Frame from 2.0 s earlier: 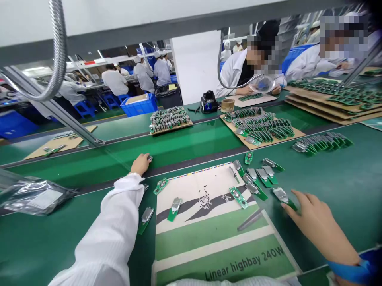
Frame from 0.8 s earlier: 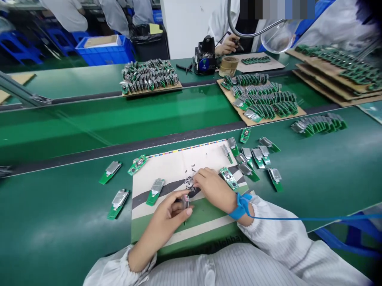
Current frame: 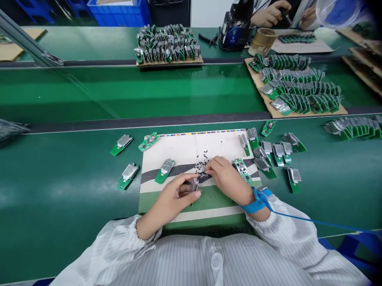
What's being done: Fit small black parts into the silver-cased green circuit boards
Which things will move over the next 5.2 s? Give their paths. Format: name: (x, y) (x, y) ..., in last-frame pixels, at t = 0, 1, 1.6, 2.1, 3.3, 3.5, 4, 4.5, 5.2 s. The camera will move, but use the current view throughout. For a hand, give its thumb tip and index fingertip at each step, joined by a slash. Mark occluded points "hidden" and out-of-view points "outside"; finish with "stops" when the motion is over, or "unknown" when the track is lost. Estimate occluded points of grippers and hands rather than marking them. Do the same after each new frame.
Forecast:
silver-cased green circuit board: (193, 187) (192, 194) (199, 200) (196, 199) (195, 198) (192, 197) (195, 199) (195, 199) (233, 138)
left hand: (201, 193)/(200, 178) (208, 207)/(200, 185) (207, 211)/(212, 198) (205, 211)/(203, 198) (206, 210)/(205, 198) (206, 210)/(206, 198) (207, 210)/(208, 201) (206, 210)/(208, 199) (170, 170)/(173, 159)
right hand: (209, 168)/(207, 174) (213, 180)/(210, 177) (215, 191)/(213, 192) (217, 192)/(213, 193) (212, 193)/(207, 196) (212, 196)/(216, 187) (211, 193)/(213, 189) (207, 191)/(208, 185) (228, 135)/(234, 133)

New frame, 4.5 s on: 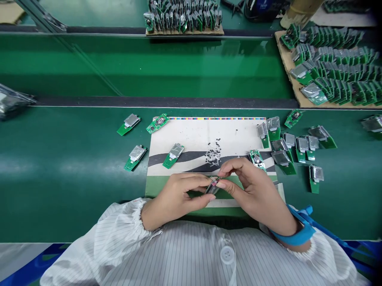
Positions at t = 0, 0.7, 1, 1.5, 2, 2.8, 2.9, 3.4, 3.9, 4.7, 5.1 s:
silver-cased green circuit board: (213, 188) (252, 125) (252, 124) (257, 135) stops
silver-cased green circuit board: (174, 155) (177, 152) (180, 152) (187, 164) (191, 164) (205, 184) (210, 183) (208, 191) stops
left hand: (216, 199)/(219, 188) (178, 155)/(181, 144) (180, 156)/(183, 145) (191, 164)/(195, 153) (195, 168)/(197, 155) (209, 180)/(216, 168) (212, 186)/(218, 174) (216, 200)/(209, 186) (216, 203)/(210, 187) stops
right hand: (220, 180)/(221, 173) (245, 122)/(251, 120) (244, 126)/(250, 119) (225, 152)/(222, 160) (233, 155)/(224, 151) (233, 180)/(234, 181) (233, 180)/(234, 180) (230, 182)/(219, 186) (225, 183)/(231, 190) (224, 184)/(226, 197) (224, 186)/(227, 198)

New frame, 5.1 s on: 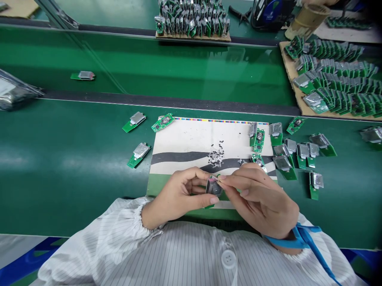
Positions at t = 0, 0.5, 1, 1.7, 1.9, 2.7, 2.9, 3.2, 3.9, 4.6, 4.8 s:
silver-cased green circuit board: (214, 189) (212, 188) (214, 189) (212, 188) (214, 187) (212, 189) (213, 191) (227, 189) (307, 173) (301, 169) (305, 170)
silver-cased green circuit board: (84, 75) (84, 75) (84, 75) (84, 75) (84, 75) (84, 75) (84, 75) (84, 75) (173, 74) (172, 134) (167, 148)
left hand: (219, 204)/(213, 186) (219, 203)/(214, 186) (218, 204)/(212, 187) (218, 205)/(214, 187) (220, 204)/(214, 188) (216, 202)/(217, 189) (214, 199)/(215, 190) (228, 200)/(225, 191) (179, 82)/(177, 74) (173, 140)/(164, 134) (170, 156)/(162, 147)
right hand: (229, 186)/(232, 197) (226, 184)/(230, 197) (228, 184)/(232, 200) (225, 185)/(237, 199) (225, 189)/(245, 180) (218, 183)/(227, 178) (217, 182)/(224, 179) (233, 200)/(229, 181) (312, 171)/(305, 173) (300, 171)/(296, 161) (305, 173)/(300, 162)

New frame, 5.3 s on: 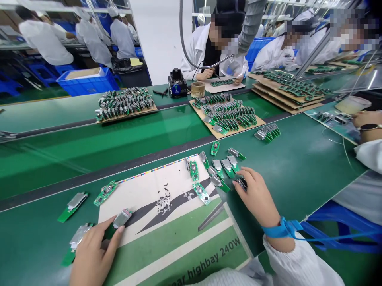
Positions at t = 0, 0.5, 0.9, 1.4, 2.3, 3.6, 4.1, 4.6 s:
silver-cased green circuit board: (219, 182) (217, 182) (234, 195) (237, 199) hidden hidden hidden hidden
silver-cased green circuit board: (213, 173) (214, 175) (237, 187) (236, 186) hidden hidden hidden hidden
silver-cased green circuit board: (236, 153) (236, 153) (236, 153) (236, 153) (236, 153) (236, 157) (262, 162) (259, 181)
right hand: (235, 181)/(235, 174) (217, 183)/(211, 170) (233, 198)/(230, 184) (235, 200)/(236, 194) (234, 183)/(236, 179) (230, 158)/(232, 155) (257, 166)/(258, 159) (253, 167)/(252, 161)

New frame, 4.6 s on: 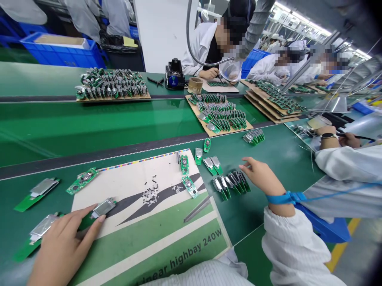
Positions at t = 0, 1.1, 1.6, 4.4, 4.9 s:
silver-cased green circuit board: (217, 164) (246, 179) hidden hidden hidden
left hand: (102, 220)/(96, 207) (103, 222)/(95, 205) outside unknown
right hand: (240, 166)/(238, 161) (248, 176)/(246, 176) (233, 172)/(235, 170) unknown

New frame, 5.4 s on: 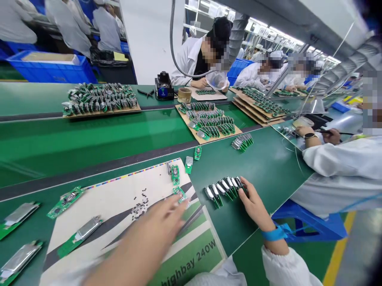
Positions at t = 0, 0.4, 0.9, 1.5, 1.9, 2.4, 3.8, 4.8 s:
row of silver-cased circuit boards: (226, 190) (223, 180) (229, 150) (230, 150) (229, 151) (247, 161) (258, 151) (258, 151)
silver-cased green circuit board: (189, 164) (189, 164) (189, 164) (189, 164) (189, 164) (189, 164) hidden (199, 157)
right hand: (238, 188)/(238, 176) (231, 176)/(229, 169) (232, 147)/(234, 145) (233, 148)/(234, 145) (231, 150)/(232, 148) (252, 159)/(252, 157) (191, 148)/(194, 146) (196, 160)/(201, 152)

